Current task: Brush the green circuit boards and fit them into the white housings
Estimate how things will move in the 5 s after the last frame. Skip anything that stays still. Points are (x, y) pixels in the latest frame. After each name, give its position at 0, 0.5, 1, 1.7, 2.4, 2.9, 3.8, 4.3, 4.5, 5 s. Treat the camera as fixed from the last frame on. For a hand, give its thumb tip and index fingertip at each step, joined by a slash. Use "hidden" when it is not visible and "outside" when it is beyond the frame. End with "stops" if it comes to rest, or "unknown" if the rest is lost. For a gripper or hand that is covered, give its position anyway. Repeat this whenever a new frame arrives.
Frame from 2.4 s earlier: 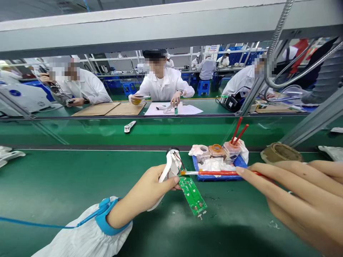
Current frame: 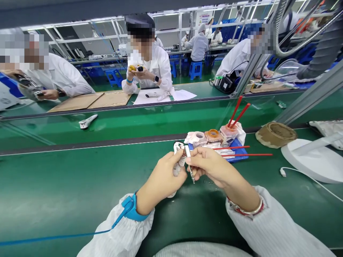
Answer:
white plastic housing: (177, 168) (175, 164) (175, 170) (181, 171) (180, 171) (183, 172) (178, 165) stops
green circuit board with display: (190, 163) (181, 161) (185, 162) (186, 162) (184, 163) (183, 163) (177, 159) stops
left hand: (181, 166)/(188, 154) (180, 157)/(185, 158) (176, 155)/(183, 163) (179, 155)/(186, 147) (180, 155)/(180, 141) (185, 160)/(180, 144) (180, 152)/(180, 142) stops
right hand: (183, 159)/(189, 159) (176, 164)/(182, 145) (184, 164)/(184, 145) (187, 166)/(187, 147) (185, 168)/(186, 149) (185, 166)/(186, 149) (180, 163)/(176, 162) (177, 165)/(175, 161) (176, 164)/(176, 160) (175, 161)/(175, 160)

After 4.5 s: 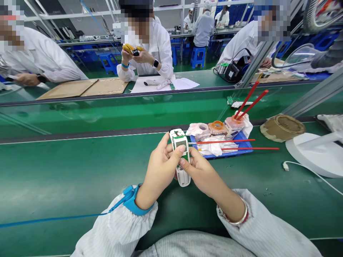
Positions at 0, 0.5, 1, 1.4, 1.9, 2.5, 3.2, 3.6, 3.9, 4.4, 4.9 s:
red-handled brush: (222, 141) (222, 141) (222, 141) (222, 141) (222, 141) (236, 138) (239, 153) (285, 153) (279, 168) (287, 200) (285, 197)
white plastic housing: (181, 158) (180, 159) (181, 162) (183, 160) hidden hidden (144, 107) stops
green circuit board with display: (181, 151) (179, 151) (181, 153) (183, 150) hidden hidden hidden (150, 102) stops
white plastic housing: (241, 104) (241, 104) (241, 104) (241, 104) (241, 104) (241, 104) (202, 72) (166, 127) (161, 174) (162, 178) (161, 180)
green circuit board with display: (230, 101) (230, 101) (230, 101) (230, 101) (230, 101) (230, 101) (213, 72) (191, 116) (194, 164) (196, 175) (196, 177)
left hand: (184, 146)/(179, 133) (184, 143)/(180, 135) (185, 147)/(183, 140) (186, 146)/(183, 138) unknown
right hand: (178, 158)/(177, 153) (177, 155)/(177, 154) (178, 159)/(178, 155) (179, 158)/(175, 151) (226, 144)/(220, 141) (231, 135)/(227, 142) (260, 163)/(256, 155) (276, 149)/(268, 146) (258, 162)/(250, 162) (279, 199)/(282, 196) (276, 191)/(271, 188)

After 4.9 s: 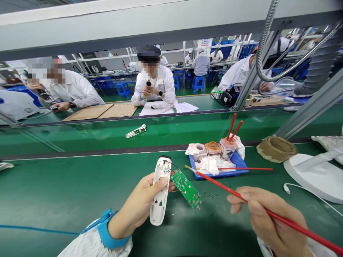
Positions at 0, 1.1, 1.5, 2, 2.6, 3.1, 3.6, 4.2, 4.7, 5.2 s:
red-handled brush: (255, 207) (219, 160) stops
white plastic housing: (160, 191) (177, 178) (178, 173) (180, 164) (178, 176) (179, 175) (182, 169) (183, 178) (183, 179) (185, 184)
green circuit board with display: (186, 188) (198, 182) (199, 188) (194, 174) (189, 176) (192, 173) (194, 175) (189, 176) (190, 176) (194, 176)
left hand: (169, 178)/(174, 179) (177, 170)/(174, 152) (175, 169)/(184, 154) (178, 166)/(189, 159) (175, 170)/(189, 165) (178, 167)/(187, 167) (186, 174)/(192, 160) (185, 170)/(193, 178) (185, 170)/(193, 174) (188, 173)/(187, 155)
right hand: (251, 203)/(243, 199) (207, 171)/(198, 176) (197, 192)/(188, 186) (189, 174)/(186, 178) (188, 185)/(183, 174) (190, 180)/(189, 167) (190, 174)/(193, 160) (185, 179)/(186, 160) (186, 179)/(189, 161) (193, 178)/(192, 160)

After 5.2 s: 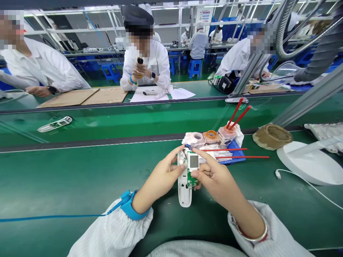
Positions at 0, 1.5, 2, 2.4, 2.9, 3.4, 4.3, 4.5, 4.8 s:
green circuit board with display: (193, 168) (195, 170) (200, 169) (203, 171) (195, 172) (190, 171) (187, 170) (188, 171) (187, 168)
left hand: (186, 165)/(185, 145) (188, 168)/(193, 152) (191, 175)/(194, 152) (191, 172)/(196, 155) (187, 167)/(194, 161) (186, 167)/(194, 174) (190, 165)/(181, 148) stops
right hand: (192, 171)/(190, 151) (195, 170)/(193, 152) (199, 168)/(197, 149) (202, 169)/(199, 149) (194, 173)/(193, 153) (192, 171)/(189, 154) (191, 171)/(187, 154) (189, 172)/(188, 155) (187, 172)/(191, 153)

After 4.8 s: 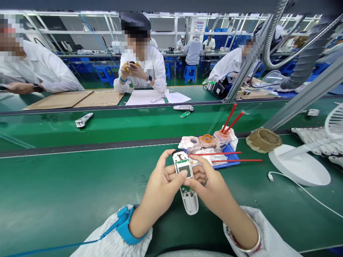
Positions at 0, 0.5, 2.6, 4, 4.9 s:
red-handled brush: (213, 153) (213, 153) (235, 160) (225, 130) (262, 169)
white plastic housing: (185, 183) (183, 184) (107, 118) stops
green circuit board with display: (184, 174) (181, 175) (136, 125) stops
white plastic housing: (183, 108) (183, 108) hidden (151, 223) (159, 213)
green circuit board with display: (185, 114) (185, 114) hidden (186, 216) (190, 212)
right hand: (184, 178)/(187, 157) (180, 176)/(175, 170) (219, 157)/(211, 167) (212, 134)/(214, 138) (233, 154)/(232, 164)

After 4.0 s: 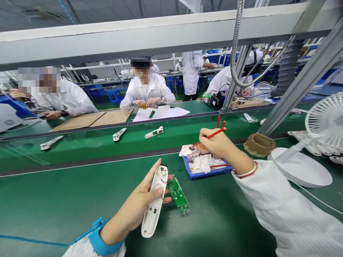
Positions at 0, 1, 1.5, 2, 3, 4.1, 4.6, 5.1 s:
red-handled brush: (210, 136) (232, 160) (239, 162) (230, 185) (239, 179) hidden hidden (281, 161)
white plastic housing: (155, 201) (160, 197) (162, 193) (162, 194) (154, 187) hidden hidden hidden
green circuit board with display: (178, 196) (183, 196) (184, 194) (184, 193) (175, 181) hidden hidden hidden
white plastic housing: hidden (241, 125) (241, 125) (241, 125) (241, 125) (223, 123) (216, 124) (189, 115)
green circuit board with display: hidden hidden hidden hidden hidden hidden (210, 121) (194, 114)
left hand: (164, 186)/(159, 160) (168, 179)/(165, 160) (170, 181)/(166, 159) (173, 177)/(167, 157) (163, 169)/(155, 152) (217, 121)/(216, 123) (211, 124)/(210, 125) (191, 111)/(187, 106)
right hand: (203, 140)/(204, 143) (218, 154)/(218, 162) (221, 154)/(220, 162) (244, 186)/(241, 197) (252, 179)/(246, 185) unknown

